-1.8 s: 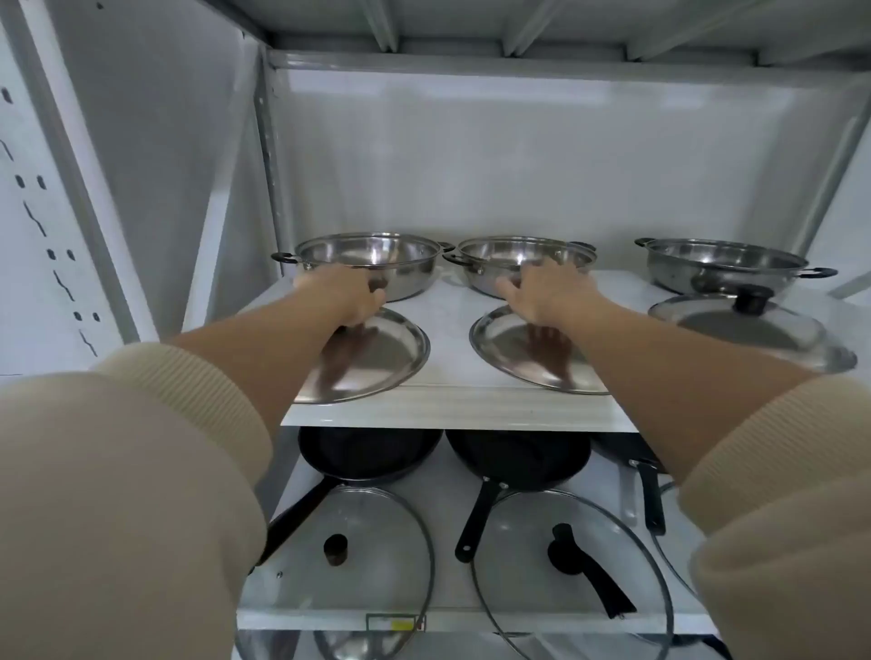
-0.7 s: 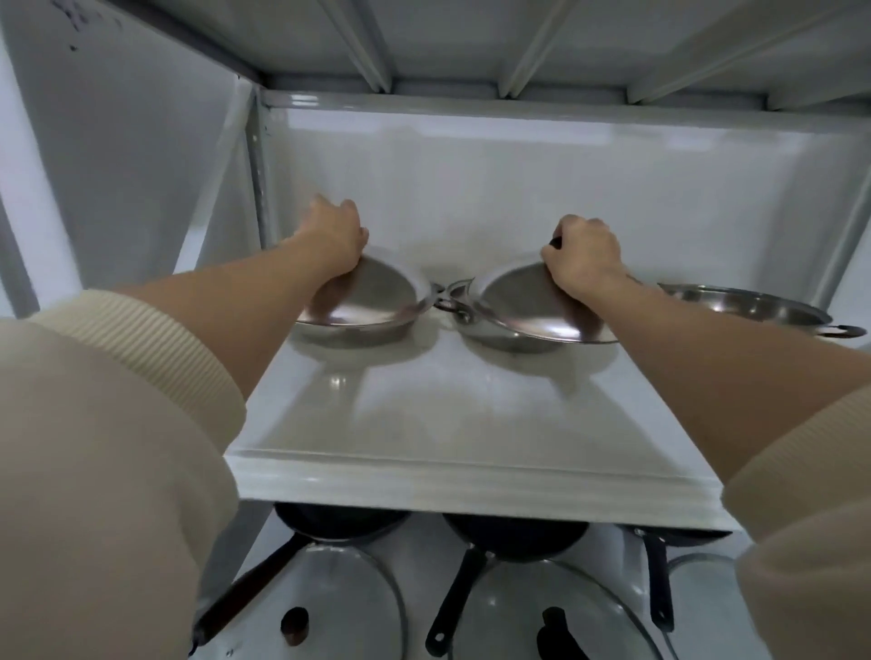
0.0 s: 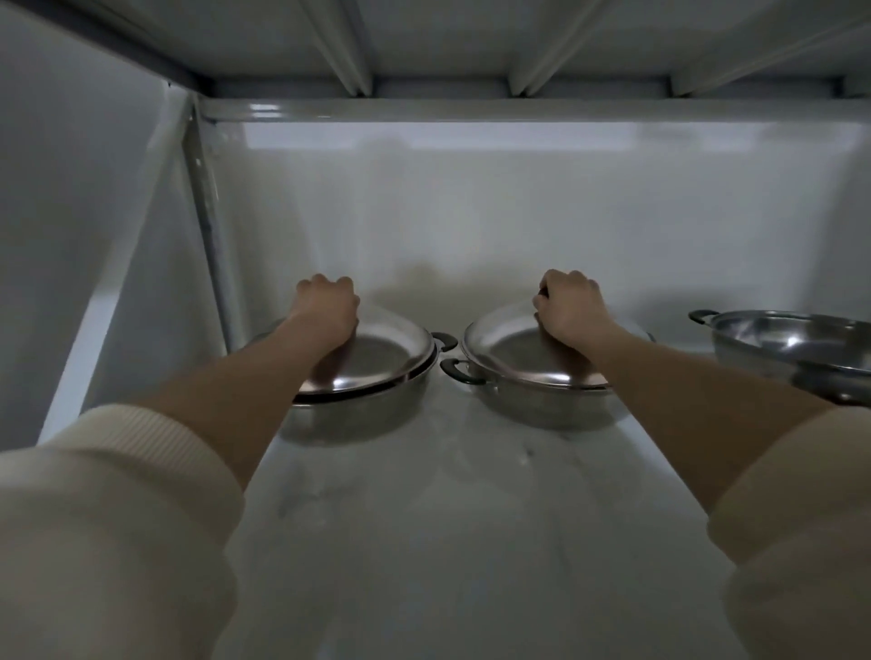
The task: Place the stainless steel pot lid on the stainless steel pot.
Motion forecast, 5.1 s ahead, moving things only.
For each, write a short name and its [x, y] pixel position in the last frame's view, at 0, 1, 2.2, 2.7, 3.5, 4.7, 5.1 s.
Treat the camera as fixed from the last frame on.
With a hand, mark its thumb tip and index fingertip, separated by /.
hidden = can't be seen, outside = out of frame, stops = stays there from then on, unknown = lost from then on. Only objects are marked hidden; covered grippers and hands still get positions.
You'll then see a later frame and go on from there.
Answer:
stainless steel lid with black knob: [547, 347] [551, 352] [567, 349] stops
stainless steel lid with black knob: outside outside [821, 481] outside [830, 339] [863, 351] outside
left hand: [346, 299]/[336, 294] [350, 297]/[342, 295] [835, 353]/[792, 344] [810, 343]/[808, 361] [760, 358]/[779, 352] [750, 330]/[761, 336] [778, 273]/[724, 263]
right hand: [543, 292]/[549, 293] [551, 307]/[549, 301] outside outside [870, 279]/[861, 281] [849, 293]/[841, 286] [864, 283]/[832, 275]

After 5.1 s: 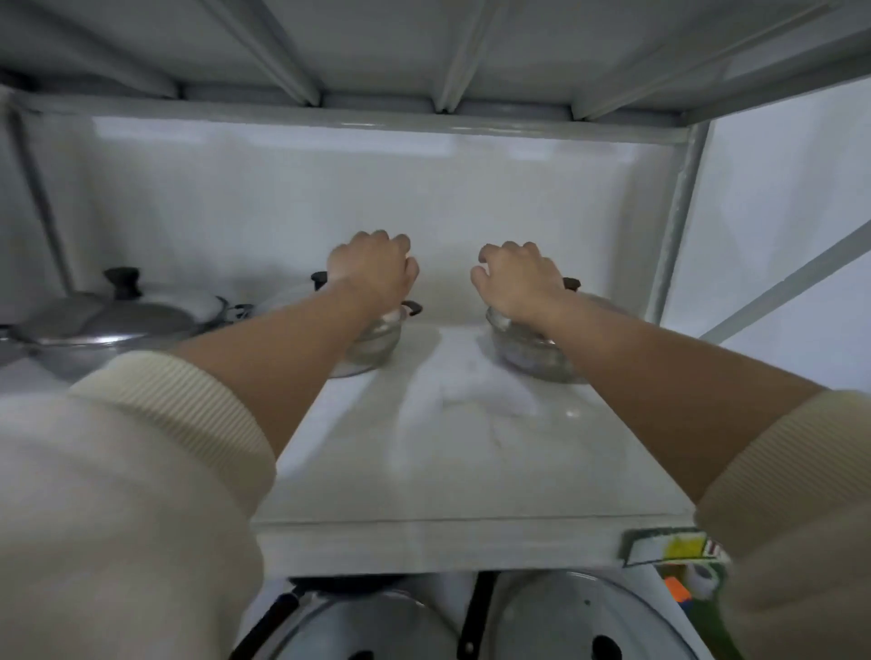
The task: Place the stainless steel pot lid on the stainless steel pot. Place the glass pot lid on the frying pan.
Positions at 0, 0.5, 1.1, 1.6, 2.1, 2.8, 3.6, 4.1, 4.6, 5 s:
glass lid with brown knob: [362, 637] [362, 637] [362, 637] [362, 637] [362, 637] outside [163, 558] [170, 566] [165, 560] [161, 564]
left hand: [409, 251]/[399, 245] outside outside outside outside outside [87, 614]/[74, 629] [59, 655]/[43, 641] [60, 640]/[41, 632] [59, 643]/[41, 630]
right hand: [481, 261]/[487, 257] outside/[20, 375] outside outside outside outside [146, 508]/[166, 506] [153, 525]/[174, 507] [154, 523]/[166, 507] [154, 537]/[161, 516]

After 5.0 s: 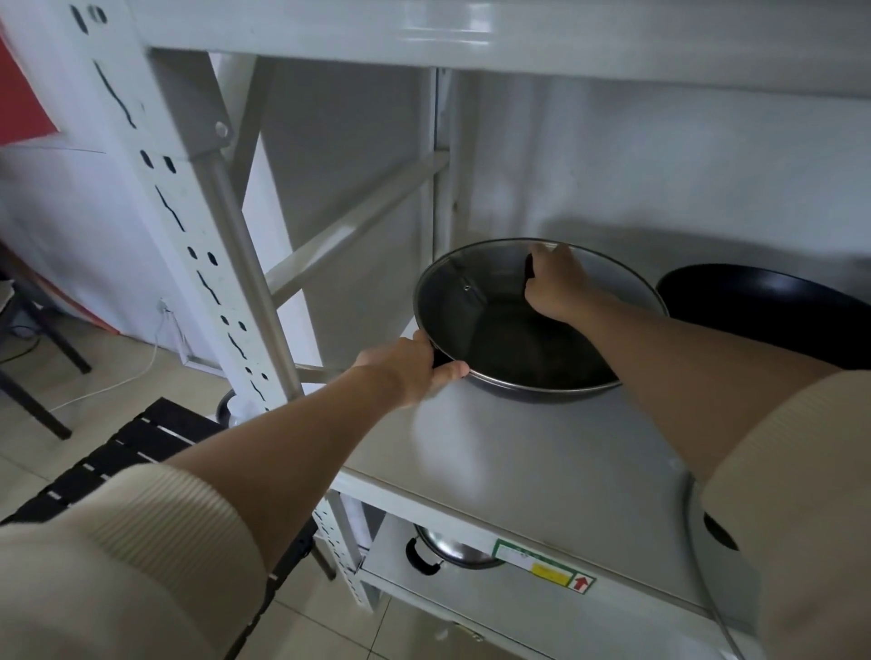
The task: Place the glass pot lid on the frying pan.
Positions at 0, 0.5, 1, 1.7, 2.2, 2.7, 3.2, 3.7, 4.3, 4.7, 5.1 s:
glass lid with black handle: [721, 558] [721, 558] [721, 558] outside outside outside [826, 366] [834, 371] [824, 366] [830, 367] [820, 360]
left hand: [467, 360]/[425, 344] [547, 339]/[505, 315] [831, 438]/[775, 417] [757, 418]/[722, 402] [734, 409]/[715, 404] [742, 405]/[700, 369] [745, 402]/[680, 353] [739, 402]/[676, 358] [735, 397]/[676, 362] [731, 395]/[676, 360] [781, 378]/[713, 347]
right hand: [536, 281]/[535, 262] [643, 309]/[649, 278] outside outside outside outside outside outside outside outside outside

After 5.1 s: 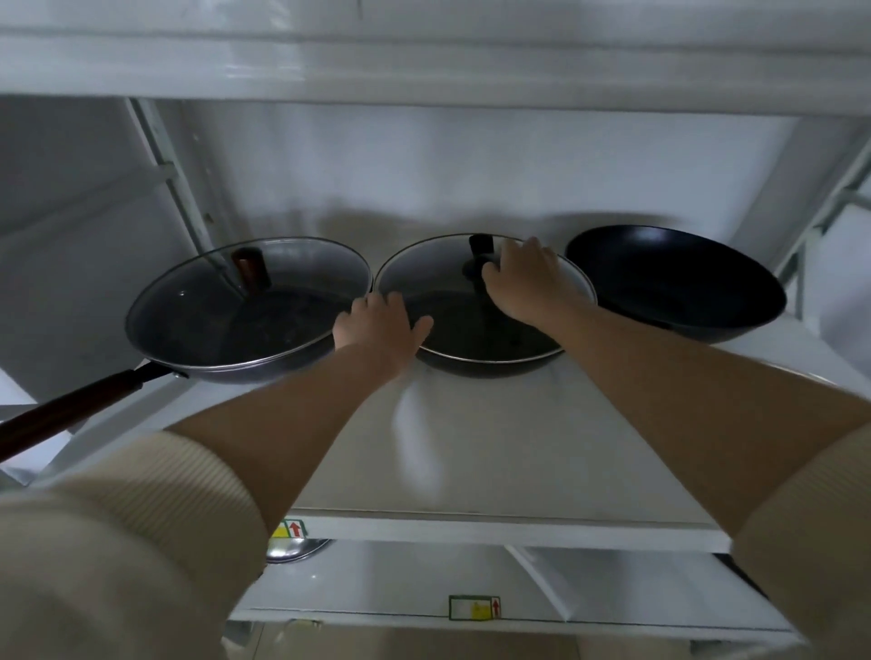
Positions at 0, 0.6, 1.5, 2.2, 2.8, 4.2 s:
glass lid with brown knob: [732, 463] [732, 463] [732, 463] [772, 486] [770, 373] [726, 354]
left hand: [425, 315]/[390, 302] [635, 331]/[594, 328] [697, 339]/[657, 323] [662, 344]/[633, 340] [662, 386]/[649, 368] [688, 385]/[631, 351]
right hand: [491, 259]/[503, 257] [718, 299]/[725, 304] [839, 370]/[837, 370] [866, 414]/[870, 424] outside [767, 305]/[768, 294]

